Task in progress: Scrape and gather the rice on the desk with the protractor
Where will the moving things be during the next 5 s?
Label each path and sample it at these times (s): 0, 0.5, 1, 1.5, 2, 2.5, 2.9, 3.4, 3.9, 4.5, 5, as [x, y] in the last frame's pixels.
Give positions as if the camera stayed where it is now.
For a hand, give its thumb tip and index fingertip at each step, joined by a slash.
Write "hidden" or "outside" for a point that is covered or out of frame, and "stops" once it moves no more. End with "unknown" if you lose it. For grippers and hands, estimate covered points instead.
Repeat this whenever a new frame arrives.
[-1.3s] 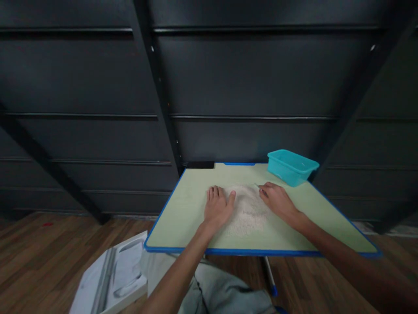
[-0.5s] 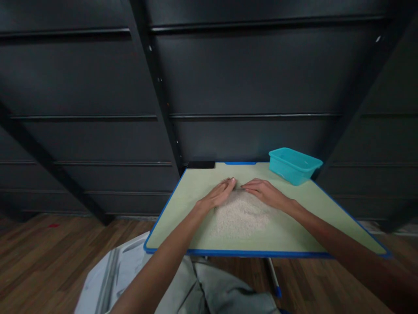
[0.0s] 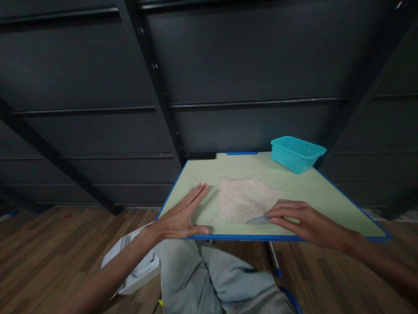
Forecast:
clear plastic protractor: [259, 220] [238, 207] [210, 216] [229, 192] [242, 218] [254, 178] [250, 172] [251, 170] [251, 170] [245, 171] [237, 170]
pile of white rice: [244, 198] [240, 191] [243, 192] [245, 188] [253, 194] [247, 195] stops
left hand: [208, 234]/[208, 187] [202, 210]/[200, 183] [190, 192]/[190, 180] [219, 175]/[216, 172] [242, 175]/[240, 175] [228, 167]/[232, 169] [244, 171]/[245, 174] [240, 163]/[244, 166] [246, 175]/[246, 169] [234, 172]/[235, 165] [225, 162]/[228, 166]
right hand: [275, 221]/[265, 221] [245, 206]/[239, 206] [215, 216]/[212, 220] [234, 193]/[231, 196] [251, 216]/[245, 217] [262, 178]/[259, 179] [256, 172]/[252, 173] [259, 170]/[256, 170] [259, 170]/[255, 170] [254, 173]/[249, 173] [247, 170]/[242, 169]

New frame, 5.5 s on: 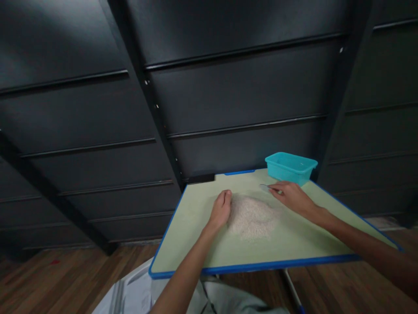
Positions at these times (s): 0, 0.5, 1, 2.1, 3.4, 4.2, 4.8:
clear plastic protractor: [266, 187] [261, 199] [276, 210] [247, 212] [258, 195] [258, 185] [243, 194]
pile of white rice: [252, 216] [252, 216] [252, 216] [245, 216] [250, 214] [244, 213] [245, 215]
left hand: [230, 191]/[233, 195] [231, 195]/[234, 195] [233, 195]/[234, 194] [227, 190]/[231, 193] [232, 194]/[226, 188] [226, 184]/[228, 187] [231, 186]/[239, 189]
right hand: [270, 190]/[265, 191] [263, 204]/[264, 208] [286, 209]/[281, 210] [253, 212]/[250, 212] [266, 196]/[263, 196] [262, 185]/[260, 188] [250, 197]/[246, 199]

